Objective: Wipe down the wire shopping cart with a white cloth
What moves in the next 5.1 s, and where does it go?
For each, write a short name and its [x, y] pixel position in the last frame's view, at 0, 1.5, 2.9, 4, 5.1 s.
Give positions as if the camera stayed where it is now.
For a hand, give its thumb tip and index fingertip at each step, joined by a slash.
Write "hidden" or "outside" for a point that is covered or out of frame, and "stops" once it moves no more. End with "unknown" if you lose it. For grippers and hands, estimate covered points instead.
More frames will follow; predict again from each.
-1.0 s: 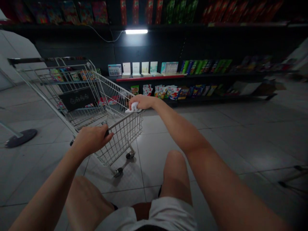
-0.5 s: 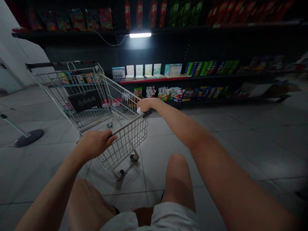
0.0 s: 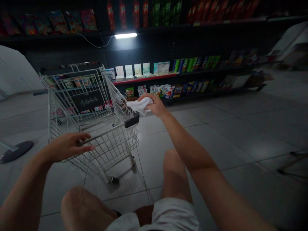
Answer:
wire shopping cart: [92, 123] [108, 114] [111, 112] stops
white cloth: [141, 106] [128, 103] [123, 118] [126, 146] [121, 157]
left hand: [97, 145]/[95, 139] [120, 147]/[110, 144] [100, 148]/[92, 156] [99, 146]/[91, 155] [98, 147]/[89, 155]
right hand: [143, 107]/[135, 102] [131, 110]/[124, 106] [125, 122]/[122, 121] [126, 148]/[122, 150] [120, 157]/[119, 153]

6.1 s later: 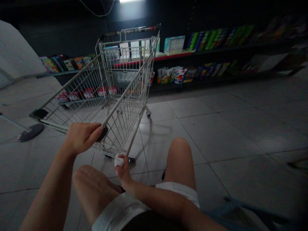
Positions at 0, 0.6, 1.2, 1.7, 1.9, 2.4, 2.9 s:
wire shopping cart: [113, 98] [109, 102] [108, 104] [105, 103] [104, 104] stops
white cloth: [119, 161] [130, 90] [134, 79] [112, 108] [140, 86] [115, 120] [110, 129]
left hand: [102, 129]/[94, 138] [103, 134]/[95, 140] [96, 140]/[87, 144] [87, 121]/[80, 130] [79, 121]/[77, 129] [77, 123]/[74, 134] [79, 121]/[74, 132]
right hand: [112, 164]/[109, 158] [128, 98]/[120, 95] [134, 82]/[129, 79] [115, 109]/[108, 108] [140, 89]/[136, 83] [113, 123]/[109, 118] [107, 132]/[105, 125]

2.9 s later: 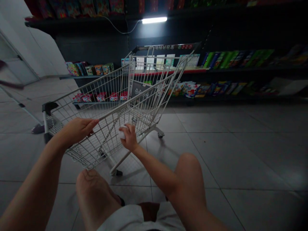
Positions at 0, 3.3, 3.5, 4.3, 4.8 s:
wire shopping cart: [121, 109] [106, 112] [107, 113] [111, 116] [116, 116]
white cloth: [122, 134] [103, 135] [112, 141] [113, 133] [111, 118]
left hand: [99, 122]/[92, 133] [82, 155]/[79, 165] [81, 155]/[78, 166] [76, 152]/[72, 164] [68, 152]/[65, 162]
right hand: [119, 136]/[118, 129] [98, 138]/[101, 141] [100, 132]/[105, 136] [112, 131]/[113, 136] [111, 127]/[112, 131]

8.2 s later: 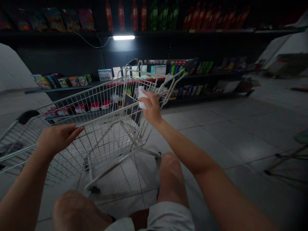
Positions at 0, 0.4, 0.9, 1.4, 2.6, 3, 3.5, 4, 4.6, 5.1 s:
wire shopping cart: [103, 125] [101, 124] [102, 125] [103, 122] [100, 122] [102, 122] [101, 124] [95, 126] [90, 129] [91, 129]
white cloth: [142, 98] [123, 132] [130, 136] [127, 128] [117, 154] [160, 93] [145, 110] [146, 99] [140, 93] [121, 150]
left hand: [81, 131]/[69, 139] [83, 130]/[70, 138] [83, 130]/[70, 138] [84, 128]/[76, 132] [87, 126]/[82, 130] [85, 127]/[80, 128] [79, 126]/[77, 131] [60, 126]/[63, 131] [120, 104]/[117, 108] [117, 105]/[115, 110]
right hand: [145, 102]/[139, 100] [124, 136]/[121, 136] [132, 137]/[128, 135] [125, 134]/[121, 131] [117, 153]/[115, 155] [152, 102]/[150, 97] [146, 115]/[142, 112] [148, 101]/[145, 98] [137, 101]/[133, 94] [122, 149]/[121, 152]

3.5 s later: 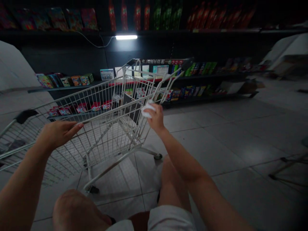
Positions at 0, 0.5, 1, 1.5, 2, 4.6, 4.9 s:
wire shopping cart: [102, 123] [96, 124] [91, 128] [92, 128] [92, 128] [78, 129] [77, 132]
white cloth: [148, 110] [149, 98] [142, 92] [122, 150] [123, 137] [118, 92] [115, 89]
left hand: [80, 125]/[78, 129] [60, 124]/[64, 129] [122, 102]/[119, 107] [119, 104]/[116, 108] [118, 104]/[116, 109] [102, 127]/[95, 136] [102, 126]/[95, 137]
right hand: [148, 114]/[144, 112] [151, 100]/[148, 97] [140, 100]/[136, 93] [123, 148]/[122, 151] [123, 142]/[120, 141] [128, 95]/[126, 89] [124, 91]/[115, 89]

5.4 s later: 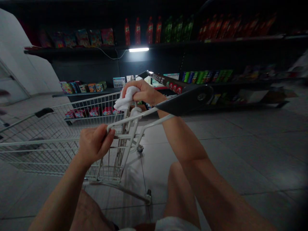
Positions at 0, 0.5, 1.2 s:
wire shopping cart: [96, 133] [91, 129] [103, 128]
white cloth: [125, 99] [132, 108] [119, 87]
left hand: [113, 132]/[105, 141] [89, 124]/[90, 133] [99, 117]/[95, 109]
right hand: [129, 100]/[125, 99] [138, 113]/[131, 113] [134, 94]/[116, 86]

